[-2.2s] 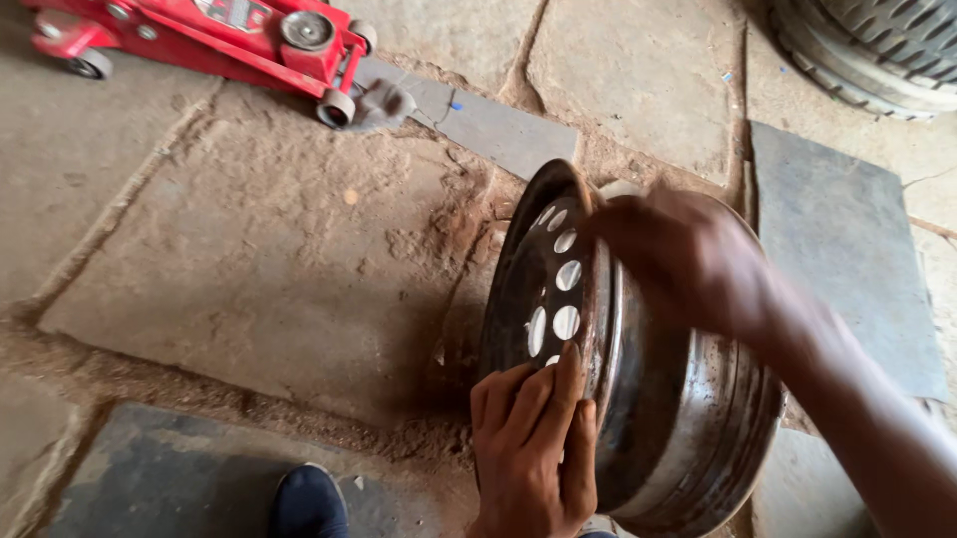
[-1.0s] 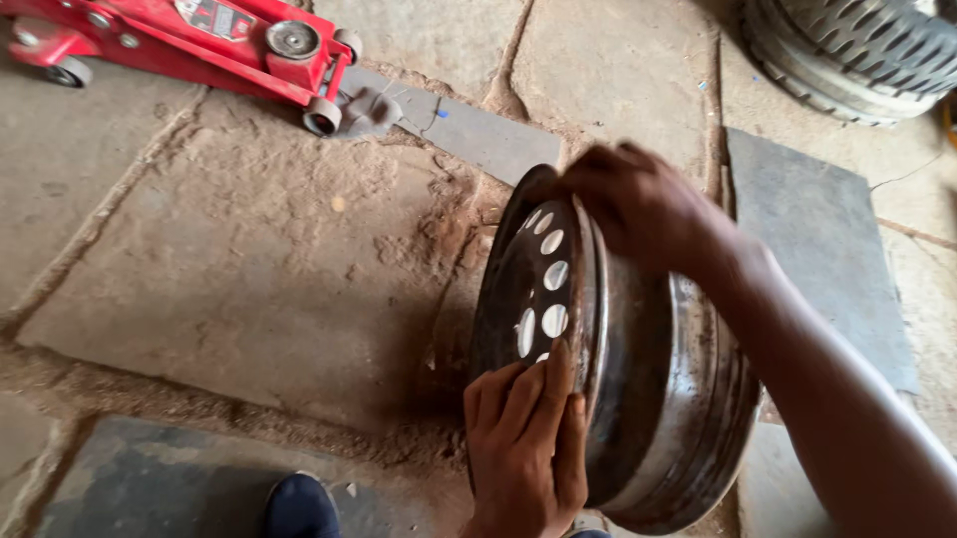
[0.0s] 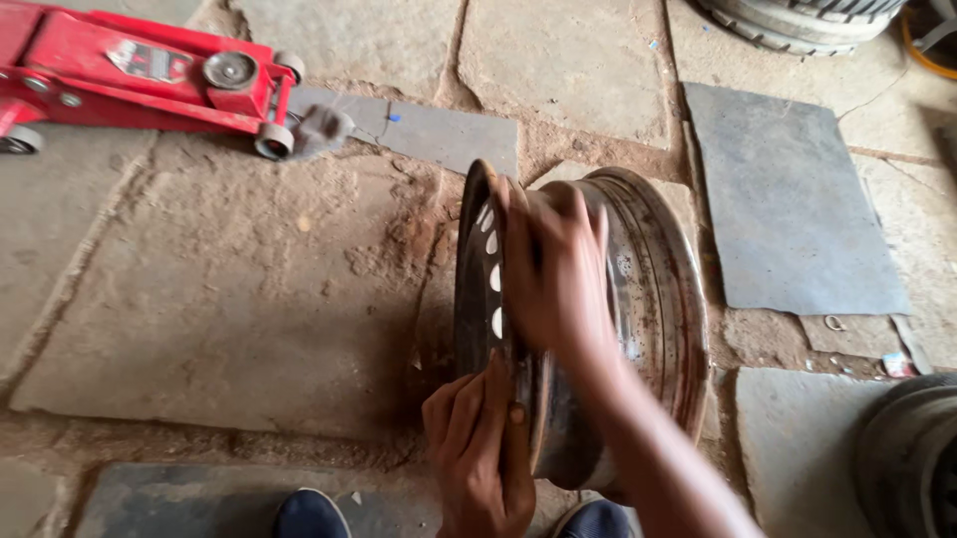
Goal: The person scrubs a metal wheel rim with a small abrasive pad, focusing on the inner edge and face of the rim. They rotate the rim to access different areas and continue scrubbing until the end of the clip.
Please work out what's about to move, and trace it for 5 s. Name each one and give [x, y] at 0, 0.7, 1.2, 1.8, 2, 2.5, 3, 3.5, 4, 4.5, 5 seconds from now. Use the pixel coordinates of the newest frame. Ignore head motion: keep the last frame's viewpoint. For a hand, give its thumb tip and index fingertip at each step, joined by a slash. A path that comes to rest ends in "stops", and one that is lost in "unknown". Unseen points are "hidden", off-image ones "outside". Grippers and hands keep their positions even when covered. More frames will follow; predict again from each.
rusty steel wheel rim: [583, 329] [599, 339] [593, 341] [581, 315] [568, 297] [575, 292] [570, 295] [567, 297] stops
left hand: [508, 407]/[496, 354] [509, 389]/[497, 336] [508, 325]/[505, 296] [503, 310]/[492, 276] [488, 291]/[500, 275] [500, 238]/[491, 204] [499, 254]/[481, 202] [495, 245]/[478, 198] [496, 248]/[472, 197] [504, 245]/[486, 205] [506, 297]/[494, 252]
right hand: [517, 212]/[500, 218] [542, 301]/[535, 272] [513, 183]/[510, 213] [509, 182]/[508, 207] [525, 332]/[534, 298] [539, 322]/[529, 289] [532, 296]/[531, 258] [521, 274]/[525, 237] [516, 257]/[522, 238] [515, 189]/[509, 197] [509, 176]/[503, 181]

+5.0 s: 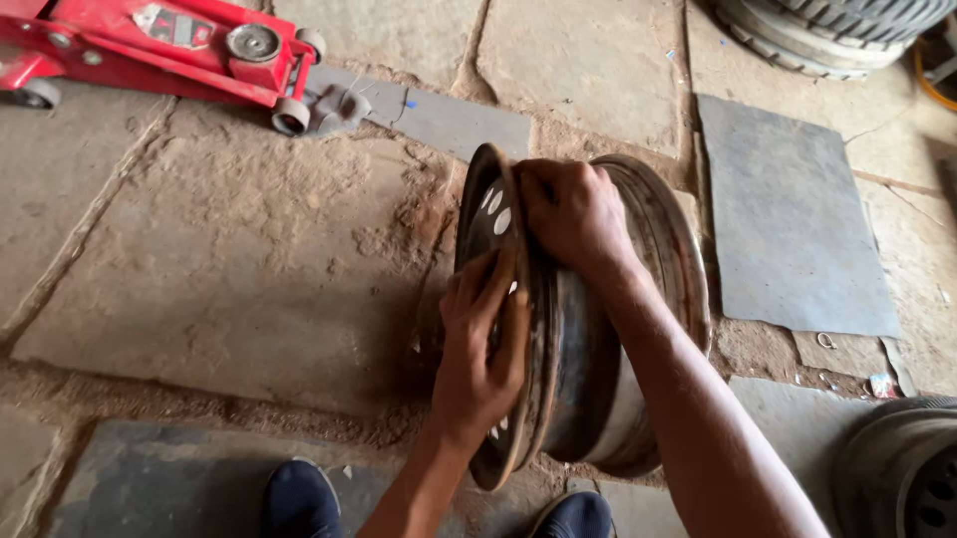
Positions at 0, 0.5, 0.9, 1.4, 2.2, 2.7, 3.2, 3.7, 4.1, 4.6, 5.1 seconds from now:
rusty steel wheel rim: [580, 311] [574, 335] [575, 287] [593, 284] [592, 299] [576, 311] [575, 305] [567, 300] [560, 307] stops
small abrasive pad: hidden hidden [544, 296] [521, 299] [541, 285] hidden hidden hidden [478, 191] [481, 203] [486, 204]
left hand: [521, 298]/[512, 253] [516, 322]/[510, 275] [511, 366]/[507, 329] [516, 362]/[512, 333] [529, 379]/[516, 317] [524, 392]/[506, 341] [518, 388]/[497, 343] [512, 389]/[495, 343] [512, 384]/[501, 347] [517, 386]/[501, 345] [516, 391]/[508, 349]
right hand: [532, 180]/[524, 184] [540, 242]/[536, 223] [539, 329]/[561, 279] [521, 354]/[526, 307] [538, 340]/[550, 286] [521, 233]/[519, 207] [522, 209]/[511, 197] [520, 223]/[498, 205] [505, 213]/[487, 211] [499, 215]/[471, 206] [506, 235]/[491, 220]

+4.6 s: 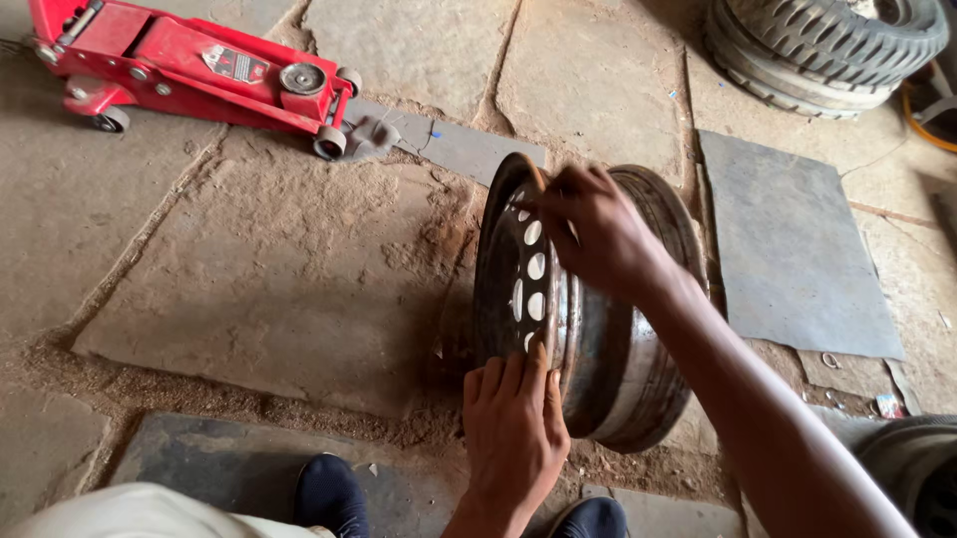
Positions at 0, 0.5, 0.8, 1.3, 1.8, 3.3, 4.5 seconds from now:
rusty steel wheel rim: [589, 306] [589, 303] [592, 296] [601, 298] [605, 295] [595, 296] [602, 285]
left hand: [550, 376]/[535, 339] [548, 382]/[541, 344] [543, 386]/[536, 339] [537, 379]/[533, 319] [537, 384]/[530, 319] [546, 376]/[532, 316] [553, 264]/[545, 233]
right hand: [540, 218]/[515, 209] [545, 235]/[532, 222] [552, 273]/[536, 254] [562, 236]/[561, 235] [558, 191]/[562, 195] [562, 228]/[555, 235] [566, 181]/[584, 179]

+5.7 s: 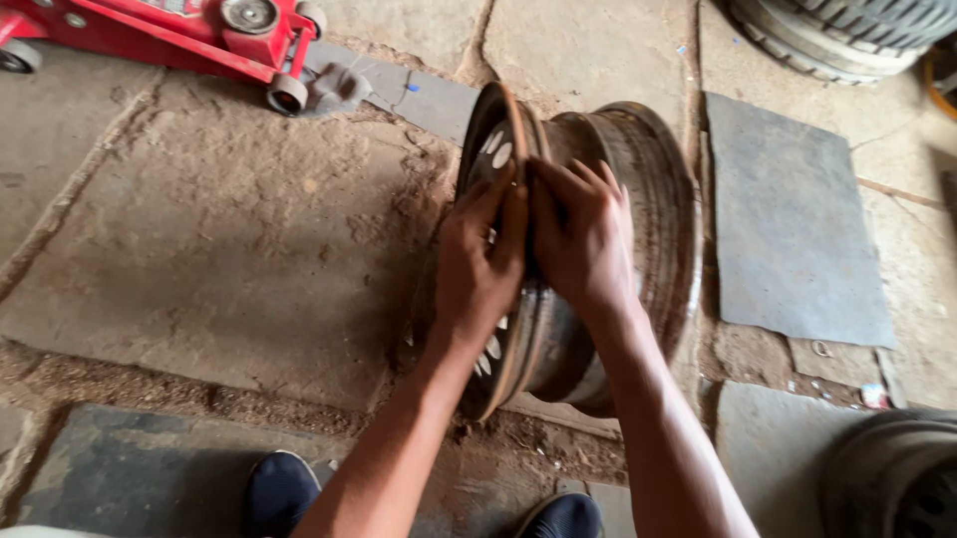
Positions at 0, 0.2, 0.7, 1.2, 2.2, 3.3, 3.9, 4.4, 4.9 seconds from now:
rusty steel wheel rim: [576, 257] [576, 257] [580, 270] [584, 284] [583, 284] [572, 270] [574, 250] [575, 247] [587, 259]
left hand: [519, 198]/[529, 181] [521, 206]/[520, 182] [522, 238]/[529, 223] [521, 289]/[516, 241] [520, 287]/[516, 249] [529, 212]/[513, 173] [530, 171]/[521, 153] [528, 150]/[510, 98] [537, 153]/[522, 93]
right hand: [536, 182]/[526, 169] [533, 276]/[530, 245] [543, 254]/[532, 230] [533, 264]/[525, 245] [538, 257]/[524, 235] [543, 252]/[553, 216] [538, 277]/[546, 244] [542, 262]/[553, 222] [550, 251]/[540, 215]

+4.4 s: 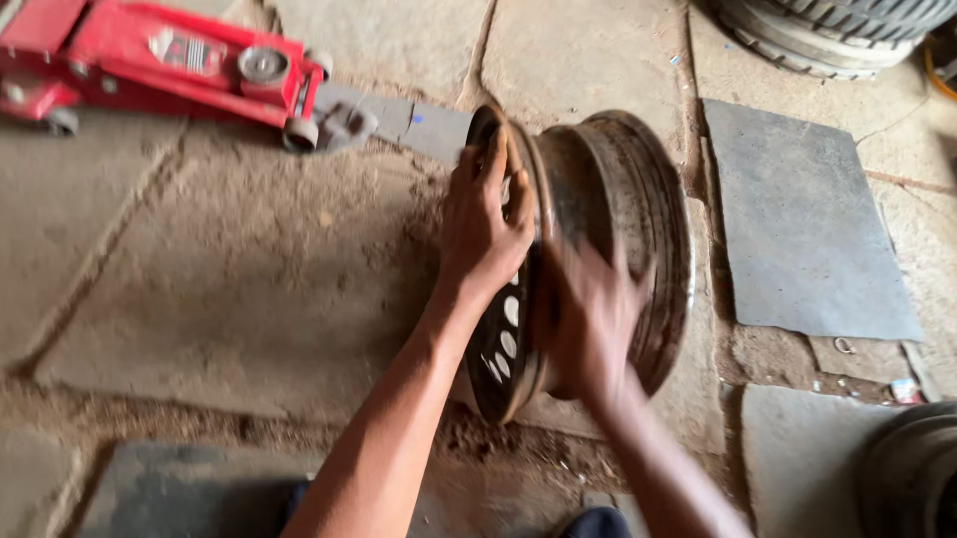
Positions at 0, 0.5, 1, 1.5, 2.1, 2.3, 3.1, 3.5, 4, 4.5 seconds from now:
left hand: [522, 172]/[500, 124] [531, 173]/[512, 118] [522, 164]/[511, 124] [515, 153]/[496, 109] [499, 144]/[502, 126] [519, 152]/[507, 111] [491, 138]/[500, 127] [511, 173]/[504, 140] [513, 175]/[512, 141] [514, 177]/[513, 136]
right hand: [546, 277]/[552, 238] [552, 267]/[539, 233] [544, 282]/[541, 245] [541, 273]/[533, 243] [529, 329]/[536, 298] [541, 197]/[531, 179] [534, 316]/[524, 276] [540, 215]/[526, 210] [537, 184]/[527, 185] [535, 179]/[527, 183]

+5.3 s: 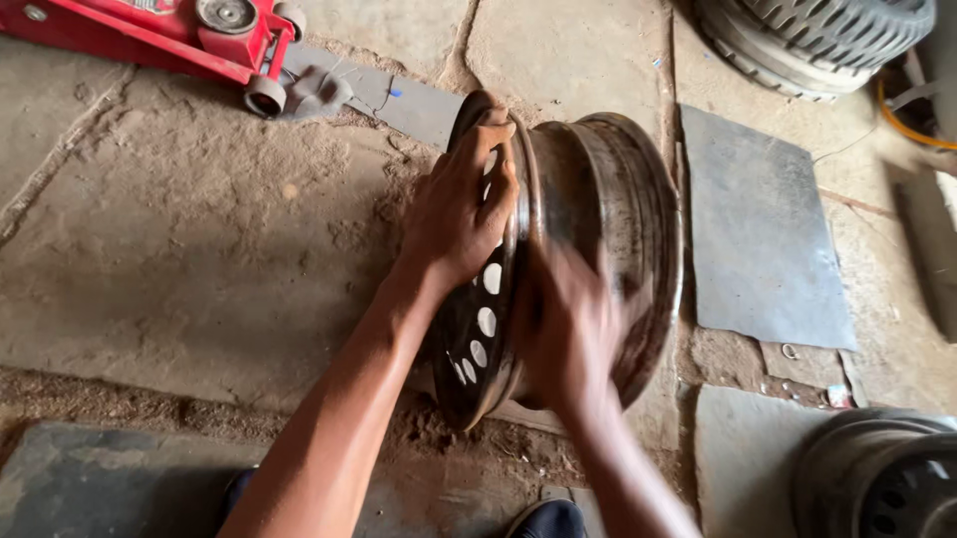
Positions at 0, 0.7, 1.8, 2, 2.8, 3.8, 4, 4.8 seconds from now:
rusty steel wheel rim: [559, 263] [564, 245] [578, 320] [561, 306] [569, 321] [610, 321] [582, 325] [560, 326]
small abrasive pad: hidden hidden hidden hidden hidden [626, 254] [539, 301] [514, 305]
left hand: [514, 161]/[508, 126] [507, 147]/[502, 103] [509, 308]/[495, 235] [493, 303]/[493, 251] [505, 340]/[497, 281] [510, 286]/[519, 258] [486, 286]/[500, 270] [484, 291]/[499, 269]
right hand: [534, 262]/[532, 235] [535, 159]/[522, 147] [514, 176]/[506, 190] [514, 324]/[511, 279] [497, 147]/[495, 135] [660, 306]/[693, 282] [534, 374]/[539, 328] [492, 365]/[493, 312]

